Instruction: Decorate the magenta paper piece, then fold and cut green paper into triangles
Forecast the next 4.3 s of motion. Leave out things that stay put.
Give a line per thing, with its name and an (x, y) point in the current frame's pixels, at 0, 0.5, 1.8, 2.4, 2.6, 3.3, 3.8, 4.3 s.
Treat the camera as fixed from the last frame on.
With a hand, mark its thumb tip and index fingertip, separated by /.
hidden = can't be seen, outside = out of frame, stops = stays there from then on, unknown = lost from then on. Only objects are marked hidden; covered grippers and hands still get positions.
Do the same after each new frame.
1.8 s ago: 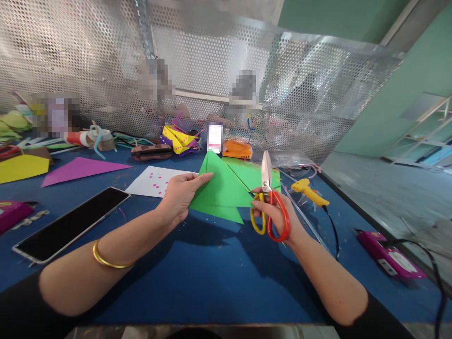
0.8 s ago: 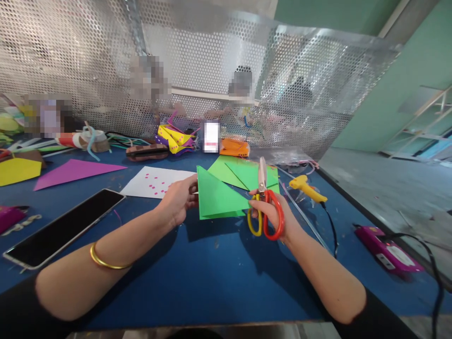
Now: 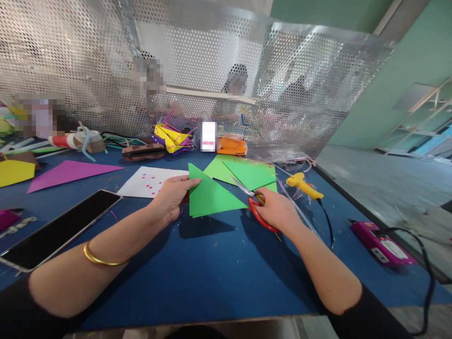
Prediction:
red and yellow handled scissors: (255, 200) (253, 214) (260, 224) stops
large folded green paper: (250, 173) (250, 173) (283, 153) (245, 195) (245, 198) (234, 202) (235, 206) (240, 186)
green paper triangle: (210, 195) (211, 199) (238, 174) hidden hidden hidden hidden hidden
green paper triangle: (210, 202) (212, 206) (239, 178) hidden hidden hidden hidden hidden
left hand: (203, 182)/(205, 180) (206, 184)/(206, 182) (231, 153)/(224, 147) (229, 222)/(237, 180) (228, 208)/(233, 178) (217, 173)/(220, 185) (219, 174)/(220, 186) (212, 174)/(210, 175)
right hand: (250, 204)/(253, 197) (254, 204)/(256, 205) (294, 166)/(291, 165) (255, 187)/(255, 190) (255, 190)/(256, 193) (251, 198)/(249, 192) (250, 192)/(249, 191) (258, 185)/(257, 182)

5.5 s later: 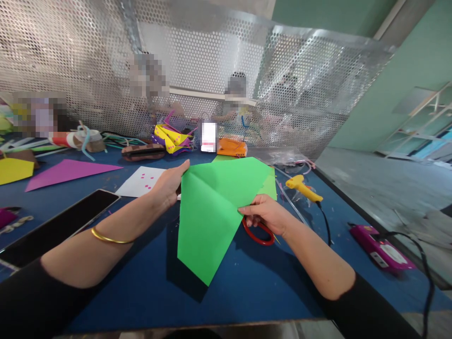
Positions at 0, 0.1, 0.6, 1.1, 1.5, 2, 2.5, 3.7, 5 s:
large folded green paper: (219, 202) (219, 202) (222, 191) (214, 199) (212, 200) (221, 216) (231, 192) (245, 171) (247, 179)
left hand: (193, 162)/(193, 171) (190, 160)/(194, 170) (206, 177)/(205, 176) (205, 181)/(207, 180) (204, 178)/(203, 178) (208, 178)/(206, 182) (200, 169)/(198, 168) (198, 176)/(199, 173) (214, 176)/(211, 182)
right hand: (238, 212)/(245, 216) (238, 211)/(245, 215) (237, 205)/(246, 210) (260, 184)/(260, 183) (257, 189)/(259, 189) (261, 190)/(262, 188) (252, 191)/(255, 197) (265, 186)/(265, 183) (264, 180)/(265, 177)

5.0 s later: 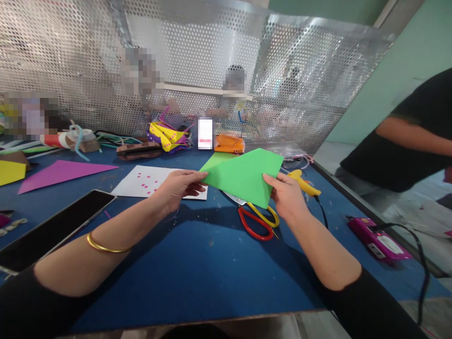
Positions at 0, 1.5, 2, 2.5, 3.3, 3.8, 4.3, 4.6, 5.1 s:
red and yellow handled scissors: (250, 212) (250, 212) (250, 212) (250, 212) (250, 212) (245, 209) (253, 204) (273, 213) (276, 218)
large folded green paper: (244, 175) (227, 196) (228, 195) (224, 196) (226, 181) (213, 166) (208, 163) (207, 162) (194, 181)
left hand: (210, 174)/(207, 179) (216, 189)/(208, 194) (215, 181)/(205, 186) (211, 180)/(206, 186) (220, 201)/(217, 200) (212, 186)/(210, 186) (210, 183)/(209, 183) (206, 181)/(204, 181) (186, 191)/(184, 189)
right hand: (261, 175)/(262, 173) (244, 191)/(246, 195) (246, 188)/(247, 194) (244, 191)/(245, 196) (257, 180)/(252, 186) (263, 221)/(248, 204) (265, 215)/(254, 196) (284, 223)/(277, 202) (286, 228)/(282, 219)

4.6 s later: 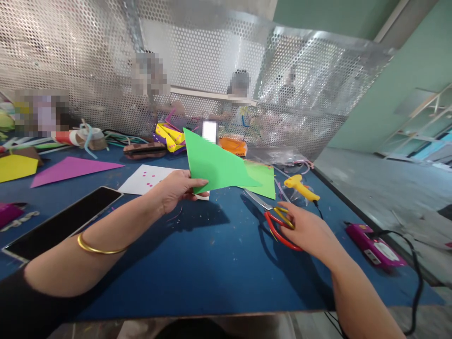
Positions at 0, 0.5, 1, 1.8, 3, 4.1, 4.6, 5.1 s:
large folded green paper: (213, 165) (200, 181) (206, 203) (208, 207) (252, 146) (259, 151) stops
green paper triangle: hidden (240, 177) (236, 176) (248, 163) (277, 154) (237, 163) (219, 163) (195, 174)
green paper triangle: hidden (242, 180) (237, 180) (247, 177) (276, 164) (290, 165) (281, 204) (272, 191)
left hand: (210, 182)/(209, 182) (192, 191)/(189, 189) (192, 201)/(194, 200) (195, 205)/(196, 207) (248, 141)/(252, 152) (232, 152)/(229, 152) (219, 157)/(217, 158) (198, 167)/(194, 166)
right hand: (284, 226)/(277, 205) (286, 231)/(282, 222) (251, 182)/(254, 180) (260, 172)/(260, 173) (276, 174)/(277, 177) (288, 172)/(292, 178) (283, 198)/(288, 206) (275, 187)/(285, 196)

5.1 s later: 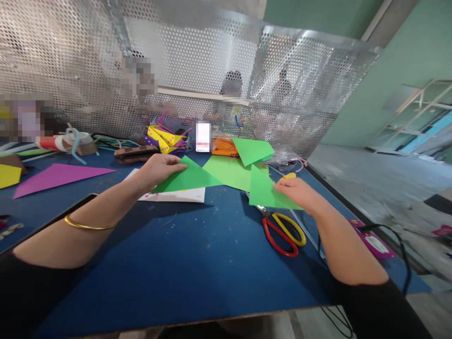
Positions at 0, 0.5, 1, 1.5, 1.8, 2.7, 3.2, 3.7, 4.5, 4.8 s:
green paper triangle: (188, 177) (205, 224) (218, 212) (218, 243) (214, 268) (230, 229) (222, 254) (217, 253) (218, 249) (217, 248)
left hand: (191, 170)/(187, 170) (209, 208)/(205, 215) (201, 223)/(194, 228) (178, 234)/(190, 231) (162, 255)/(185, 248) (219, 239)/(212, 250) (206, 238)/(205, 248) (207, 278)/(214, 276) (209, 261)/(209, 272) (209, 259)/(208, 270)
right hand: (269, 186)/(279, 195) (230, 225)/(235, 233) (242, 228)/(248, 235) (259, 241)/(250, 237) (253, 252)/(245, 246) (240, 238)/(239, 249) (238, 270)/(228, 266) (233, 272)/(223, 270) (231, 261)/(232, 270) (232, 259)/(235, 271)

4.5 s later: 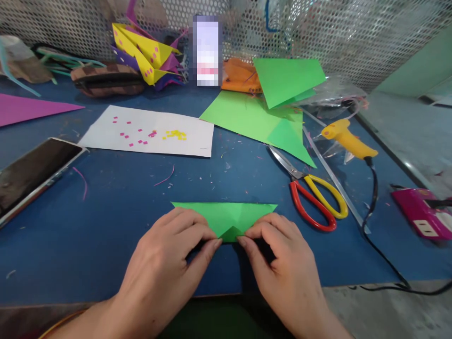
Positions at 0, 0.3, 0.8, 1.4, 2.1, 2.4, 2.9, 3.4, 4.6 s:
green paper triangle: (227, 218) (227, 219) (227, 219) (224, 217) (225, 216) (224, 217) (224, 215) (223, 216) (184, 176)
left hand: (215, 235)/(216, 246) (215, 233)/(215, 244) (214, 231)/(207, 249) (217, 263)/(231, 242) (216, 277)/(226, 244) (211, 282)/(222, 248) (225, 285)/(229, 244) (230, 290)/(223, 248) unknown
right hand: (246, 233)/(246, 244) (246, 232)/(249, 245) (244, 230)/(251, 244) (246, 231)/(248, 229) (231, 293)/(226, 247) (229, 303)/(227, 248) (242, 293)/(239, 248) (253, 270)/(247, 244) (240, 176)/(223, 184)

